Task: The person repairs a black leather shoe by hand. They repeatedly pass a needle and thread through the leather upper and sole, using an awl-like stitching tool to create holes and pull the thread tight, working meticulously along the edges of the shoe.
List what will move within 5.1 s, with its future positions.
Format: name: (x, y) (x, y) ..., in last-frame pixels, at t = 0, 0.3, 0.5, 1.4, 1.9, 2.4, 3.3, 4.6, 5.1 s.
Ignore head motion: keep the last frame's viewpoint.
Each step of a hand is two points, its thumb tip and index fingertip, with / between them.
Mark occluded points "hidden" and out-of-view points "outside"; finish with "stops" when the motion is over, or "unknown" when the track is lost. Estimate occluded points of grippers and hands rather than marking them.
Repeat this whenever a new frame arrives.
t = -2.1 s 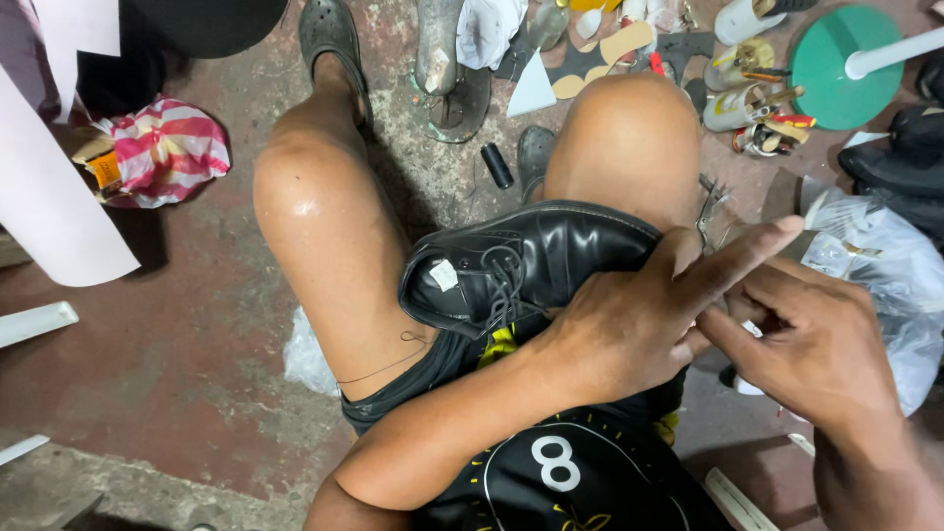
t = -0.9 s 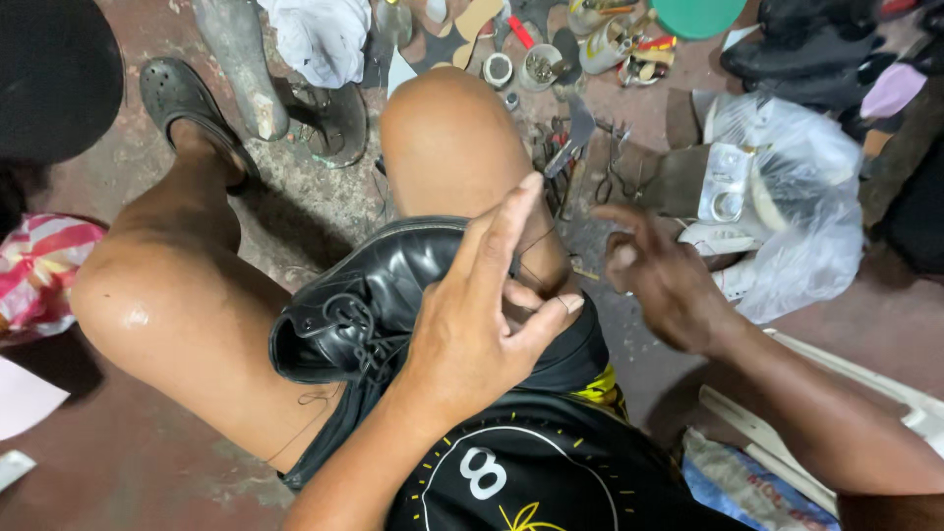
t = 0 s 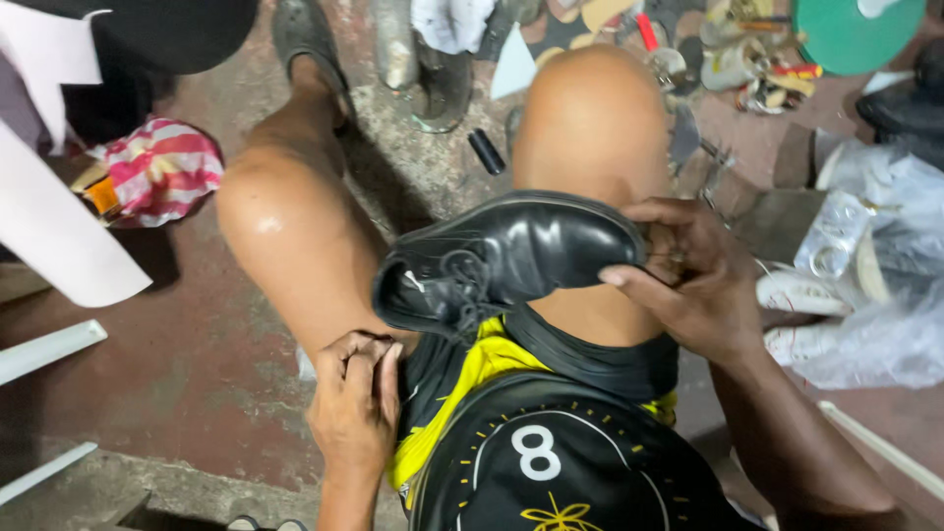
black leather shoe: (509, 258) (515, 256) (513, 258) (500, 254) (493, 259) (498, 264) (511, 253) (528, 258) (539, 283)
brass-handled stitching awl: (676, 258) (689, 245) (686, 248) (668, 251) (655, 249) (661, 279) (672, 260) (682, 264) (651, 253)
black stitching thread: (369, 336) (378, 345) (355, 388) (322, 303) (294, 338) (304, 271) hidden hidden hidden
left hand: (397, 350)/(381, 350) (423, 364)/(396, 353) (414, 365)/(406, 360) (234, 322)/(224, 357) (225, 343)/(204, 337) (408, 307)/(390, 329) (377, 335)/(380, 307) (430, 312)/(421, 302) (461, 313)/(454, 310)
right hand: (611, 275)/(638, 217) (621, 263)/(646, 207) (618, 265)/(643, 209) (597, 272)/(625, 211) (594, 275)/(623, 208) (594, 291)/(622, 223) (607, 265)/(641, 205) (624, 280)/(656, 214) unknown

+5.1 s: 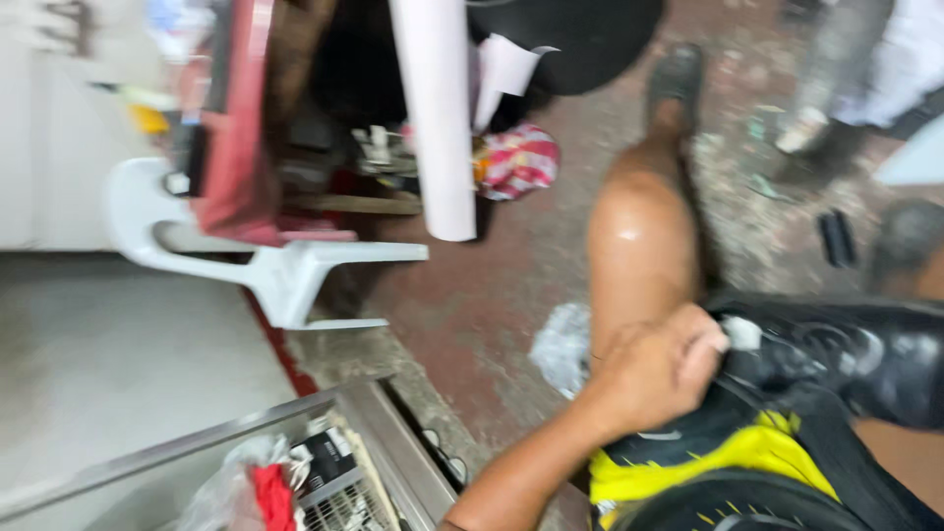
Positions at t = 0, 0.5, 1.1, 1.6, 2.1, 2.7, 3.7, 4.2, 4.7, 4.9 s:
black leather shoe: (833, 354) (763, 278) (771, 327) (776, 337) (791, 338) (806, 356) (862, 376) (845, 376) stops
black stitching thread: hidden hidden hidden hidden hidden (591, 298) outside stops
left hand: (715, 344)/(703, 338) (640, 303)/(611, 325) (638, 326)/(627, 344) (652, 349)/(646, 327) (614, 329)/(611, 329) (558, 290)/(556, 294) (892, 441)/(927, 343) (883, 449)/(916, 344) (883, 450)/(914, 348) (890, 445)/(926, 349)

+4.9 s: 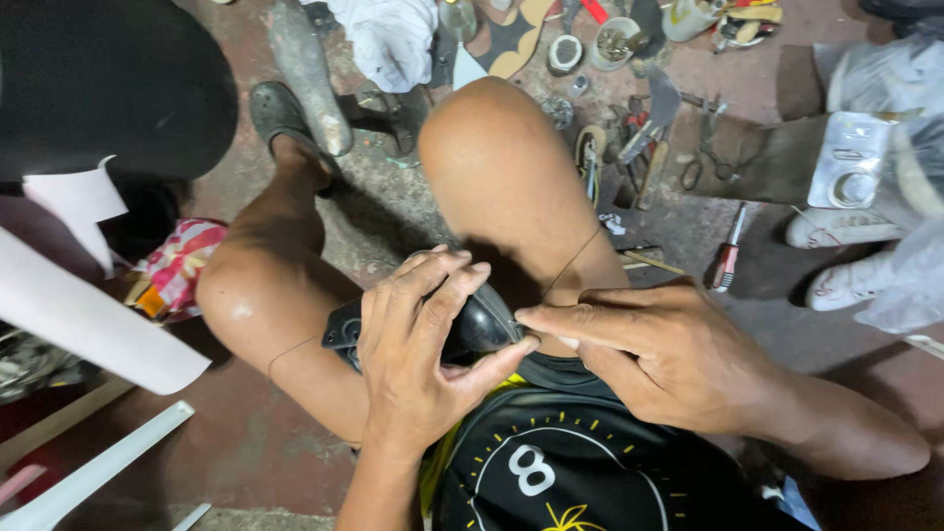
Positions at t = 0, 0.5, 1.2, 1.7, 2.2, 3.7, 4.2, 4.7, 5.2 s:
black leather shoe: (465, 322) (409, 307) (436, 312) (435, 297) (407, 288) (406, 291) (399, 282) (410, 281) (387, 297)
brass-handled stitching awl: hidden hidden hidden hidden (568, 266) (558, 304) (560, 276) (559, 280) (589, 286)
black stitching thread: (575, 258) (575, 258) (575, 258) (575, 258) (266, 373) (276, 384) (271, 378) (268, 379) (264, 404)
left hand: (529, 341)/(478, 269) (546, 323)/(511, 243) (346, 376)/(339, 352) (349, 372)/(404, 318) (374, 372)/(397, 286) (419, 364)/(432, 282) (375, 303)/(401, 255) (338, 280)/(391, 256) (281, 422)/(263, 361)
right hand: (581, 341)/(534, 311) (602, 308)/(564, 287) (604, 297)/(563, 285) (604, 279)/(570, 269) (599, 271)/(565, 264) (558, 296)/(567, 294) (563, 277)/(567, 268) (507, 323)/(501, 258) (385, 345)/(401, 338)

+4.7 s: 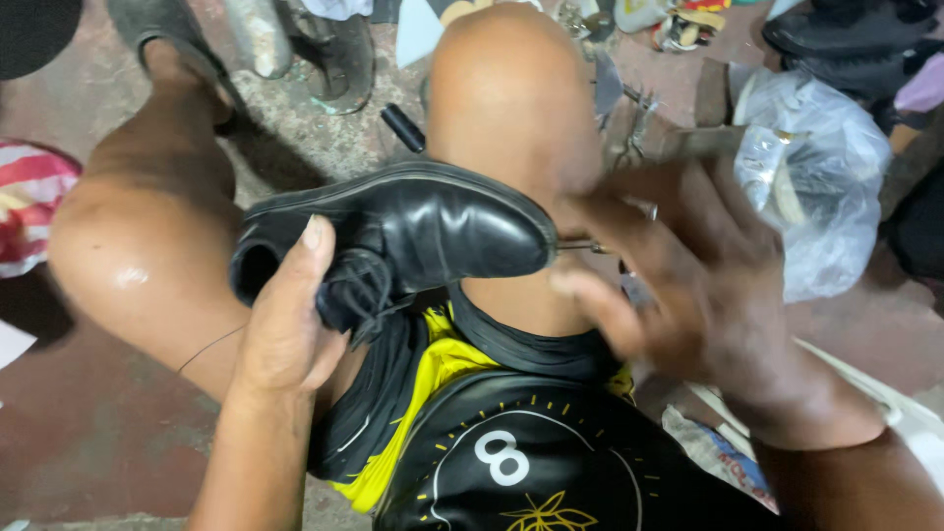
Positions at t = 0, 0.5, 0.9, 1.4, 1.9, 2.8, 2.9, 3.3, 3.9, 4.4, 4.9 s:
black leather shoe: (395, 240) (381, 253) (386, 260) (397, 253) (394, 250) (394, 259) (413, 259) (402, 265) (390, 261) (389, 256) (381, 256)
brass-handled stitching awl: (593, 246) (626, 253) (626, 253) (626, 253) (626, 253) (641, 260) (643, 261) (594, 268) (555, 258) (550, 253) (556, 241)
black stitching thread: (209, 347) (162, 406) (208, 390) (158, 407) (250, 391) (169, 395) (191, 386) (582, 239) (567, 230) (583, 208) (587, 218)
left hand: (313, 229)/(370, 210) (237, 401)/(204, 324) (162, 415)/(137, 406) (301, 354)/(279, 351) (282, 384)/(266, 377) (394, 307)/(407, 285) (398, 309)/(409, 288) (393, 316)/(402, 303) (404, 307)/(415, 290) (399, 298)/(414, 252) (365, 312)/(371, 302)
right hand: (542, 286)/(558, 211) (370, 310)/(396, 302) (407, 298)/(440, 306) (407, 299)/(440, 309) (408, 304)/(440, 312) (502, 336)/(514, 282) (596, 285)/(597, 229) (621, 282)/(626, 276) (600, 282)/(576, 270) (583, 279)/(556, 260) (549, 270)/(558, 225)

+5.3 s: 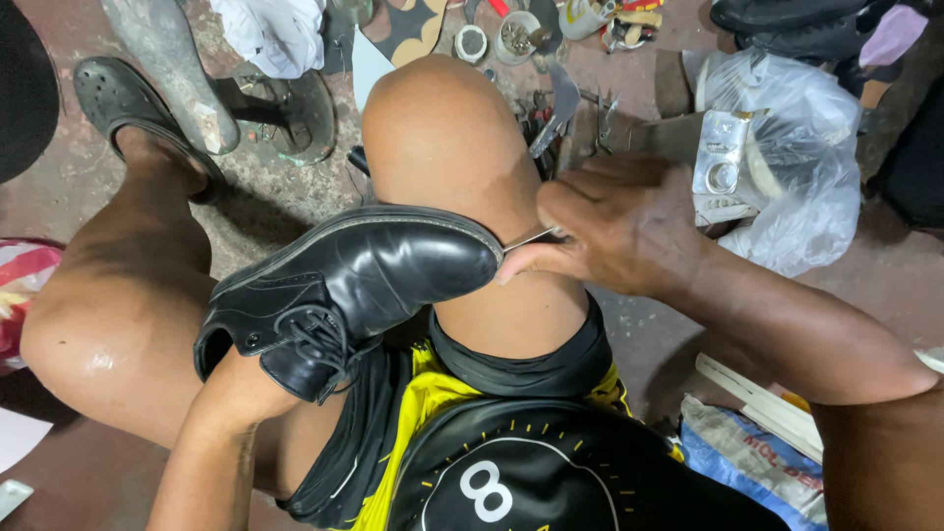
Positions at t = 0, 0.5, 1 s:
black leather shoe: (348, 292) (351, 301) (327, 314)
brass-handled stitching awl: (543, 235) (630, 179) (602, 236)
black stitching thread: (516, 245) (527, 245) (240, 456)
left hand: (344, 359)/(341, 343) (307, 372)/(311, 347) (528, 310)/(512, 285)
right hand: (507, 283)/(571, 222) (567, 222)/(632, 182) (550, 285)/(610, 240)

